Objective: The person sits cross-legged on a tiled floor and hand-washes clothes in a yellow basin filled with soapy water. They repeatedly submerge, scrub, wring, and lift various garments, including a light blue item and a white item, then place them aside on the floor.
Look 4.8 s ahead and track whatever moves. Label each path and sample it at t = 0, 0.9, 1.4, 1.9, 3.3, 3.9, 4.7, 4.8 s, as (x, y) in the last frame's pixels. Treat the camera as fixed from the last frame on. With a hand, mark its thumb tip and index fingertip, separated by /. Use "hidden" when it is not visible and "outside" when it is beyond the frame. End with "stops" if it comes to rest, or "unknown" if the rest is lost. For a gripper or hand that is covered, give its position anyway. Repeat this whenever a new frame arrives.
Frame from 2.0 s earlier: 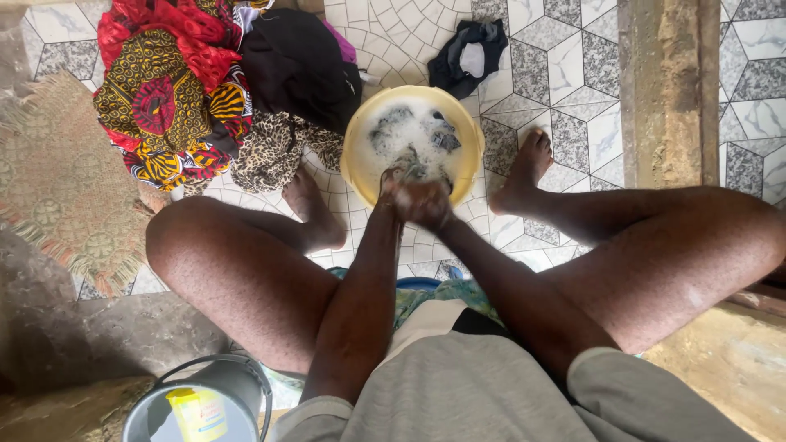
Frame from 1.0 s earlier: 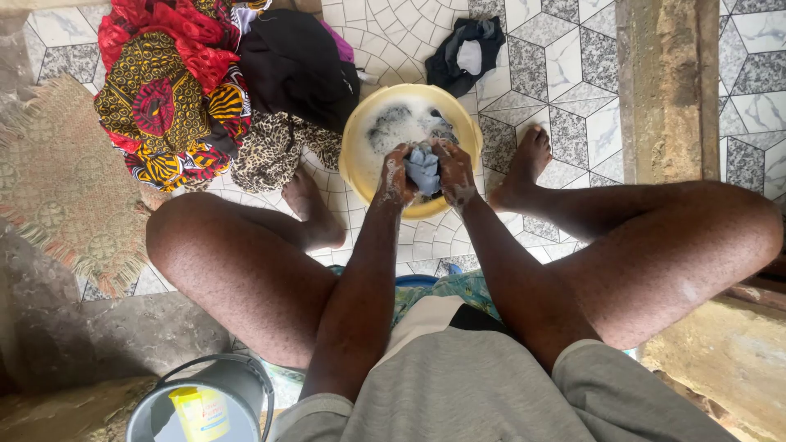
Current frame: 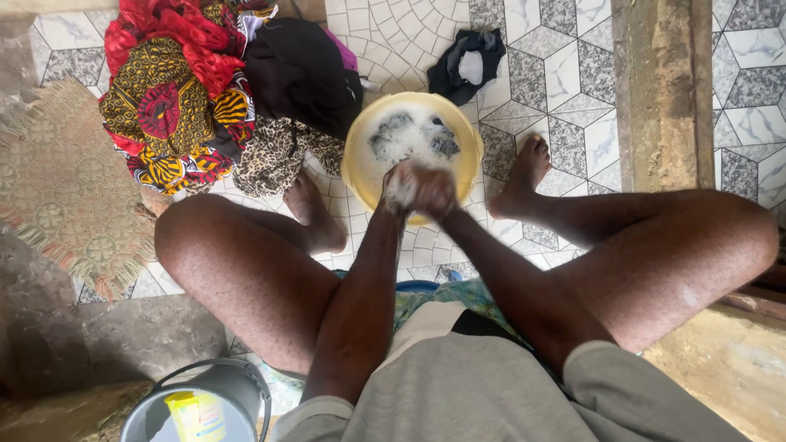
light blue garment: (404, 184) (437, 166) (427, 127) (427, 113) (431, 138) (423, 141) (417, 171) (418, 167)
left hand: (411, 159)/(420, 159) (417, 155)/(427, 144) (405, 128)/(421, 123) (439, 126)/(451, 111) (422, 137)/(418, 117) (418, 148)/(415, 136) (421, 190)/(409, 167) (420, 176)/(409, 163)
right hand: (417, 167)/(414, 156) (452, 136)/(456, 125) (449, 121)/(450, 108) (453, 129)/(447, 128) (430, 156)/(434, 152) (440, 162)/(437, 125) (425, 174)/(425, 157) (426, 179)/(424, 152)

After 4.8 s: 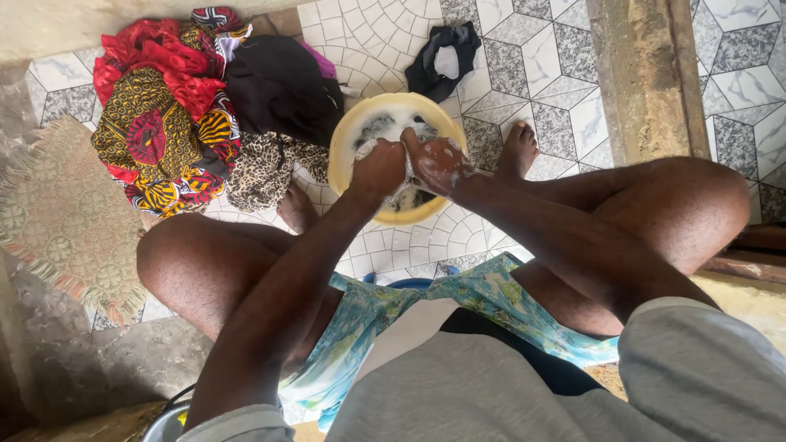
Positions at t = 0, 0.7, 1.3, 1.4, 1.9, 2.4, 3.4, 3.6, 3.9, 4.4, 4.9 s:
light blue garment: (407, 162) (411, 158) (404, 133) (406, 131) (411, 136) (416, 137) (457, 50) (448, 47) (451, 47) (452, 63) (452, 63)
white-grey garment with dark trim: (421, 198) (421, 198) (421, 198) (421, 198) (421, 198) (421, 198) (439, 163) (435, 153) (435, 151) (414, 170) (401, 185)
left hand: (408, 170)/(397, 158) (400, 151)/(402, 138) (403, 162)/(389, 126) (403, 155)/(392, 123) (401, 143)/(399, 129) (400, 144)/(382, 134) (450, 169)/(428, 162) (444, 169)/(423, 163) (441, 169)/(417, 163) (400, 173)/(388, 162) (376, 189)/(369, 178)
right hand: (415, 172)/(410, 146) (412, 178)/(399, 140) (413, 142)/(411, 114) (418, 131)/(413, 110) (420, 130)/(419, 114) (430, 131)/(431, 117) (460, 52)/(467, 31) (460, 72)/(446, 39) (458, 86)/(452, 48) (408, 168)/(410, 160) (398, 171)/(404, 158)

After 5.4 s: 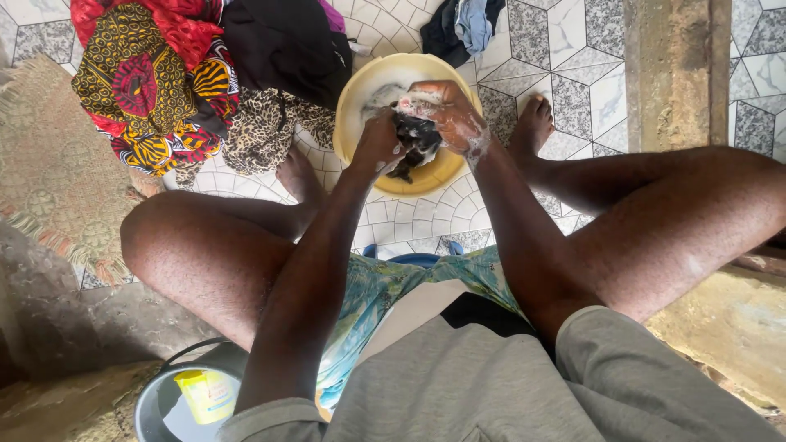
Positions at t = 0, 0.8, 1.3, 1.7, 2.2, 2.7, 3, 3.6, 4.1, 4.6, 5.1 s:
white-grey garment with dark trim: (415, 138) (408, 149) (408, 165) (420, 159) (425, 166) (408, 165) (404, 161) (412, 165) (400, 156) (406, 163) (420, 167)
left hand: (406, 143)/(399, 112) (402, 179)/(393, 143) (413, 197)/(404, 164) (410, 200)/(405, 185) (417, 174)/(407, 160) (424, 153)/(420, 147) (414, 155)/(413, 151) (404, 158)/(407, 159) (393, 176)/(380, 167) (414, 186)/(405, 156) (407, 155)/(405, 159)
right hand: (413, 110)/(406, 96) (417, 165)/(418, 153) (417, 191)/(418, 171) (437, 138)/(452, 124) (431, 140)/(448, 142) (400, 166)/(406, 160) (415, 140)/(426, 128) (430, 133)/(436, 121) (425, 153)/(417, 144) (415, 182)/(416, 169) (420, 138)/(422, 142)

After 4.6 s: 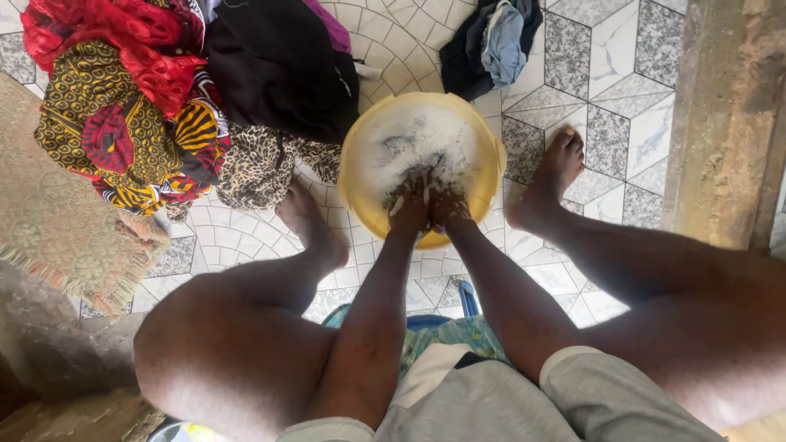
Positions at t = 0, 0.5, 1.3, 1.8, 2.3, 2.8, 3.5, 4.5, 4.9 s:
white-grey garment with dark trim: (420, 187) (435, 197) (425, 190) (428, 190) (420, 201) (430, 193) (435, 210) (424, 204) (431, 197)
left hand: (428, 212)/(419, 178) (421, 181)/(420, 184) (415, 178)/(425, 177) (413, 180)/(423, 185) (419, 185)/(427, 195) (393, 170)/(399, 182) (437, 180)/(441, 190) (400, 171)/(389, 180) (432, 212)/(426, 211)
right hand: (429, 207)/(431, 191) (438, 166)/(439, 170) (412, 206)/(421, 198) (400, 209)/(417, 206) (411, 212)/(423, 192) (476, 174)/(476, 179) (455, 176)/(457, 151) (441, 188)/(436, 189) (447, 171)/(443, 170)

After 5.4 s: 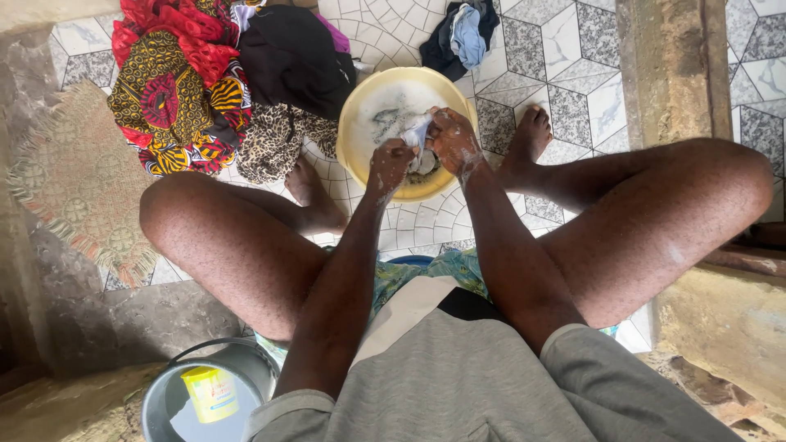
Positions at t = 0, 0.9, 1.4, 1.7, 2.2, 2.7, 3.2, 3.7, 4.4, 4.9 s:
white-grey garment with dark trim: (418, 144) (416, 149) (417, 155) (419, 157) (430, 156) (418, 166) (422, 161) (423, 162) (427, 151) (423, 168)
left hand: (417, 148)/(410, 155) (389, 122)/(388, 124) (376, 120)/(376, 120) (377, 121)/(376, 125) (399, 131)/(408, 140) (418, 122)/(424, 142) (402, 128)/(407, 154) (401, 132)/(413, 143) (402, 126)/(413, 125) (394, 119)/(401, 146)
right hand: (435, 112)/(429, 112) (432, 117)/(433, 114) (430, 144)/(430, 145) (442, 131)/(444, 139) (451, 123)/(446, 119) (428, 136)/(426, 141) (416, 124)/(421, 137) (387, 158)/(392, 155) (383, 135)/(392, 136) (434, 136)/(432, 148)

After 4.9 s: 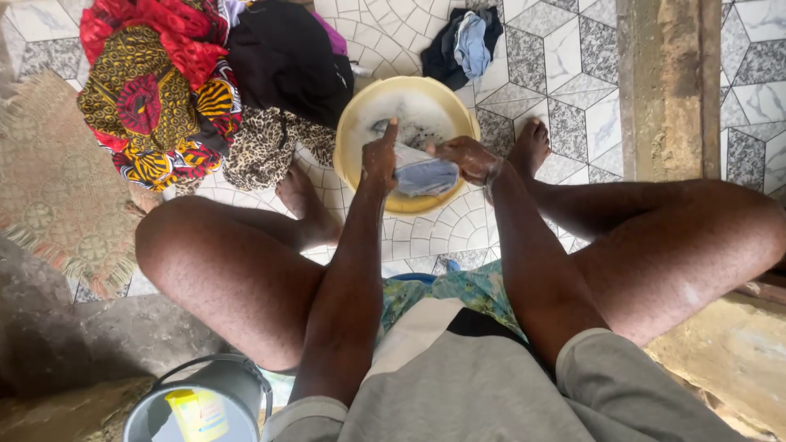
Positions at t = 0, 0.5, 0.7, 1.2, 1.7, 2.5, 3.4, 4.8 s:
left hand: (394, 119)/(399, 146) (405, 139)/(391, 146) (403, 139)/(389, 144) (404, 173)/(392, 179) (390, 156)/(385, 165) (407, 143)/(418, 150) (403, 140)/(418, 142) (403, 127)/(420, 126)
right hand: (435, 140)/(432, 152) (435, 124)/(437, 132) (419, 131)/(428, 134) (410, 162)/(418, 164) (422, 140)/(423, 143) (415, 134)/(415, 151) (399, 154)/(398, 159) (400, 147)/(402, 149)

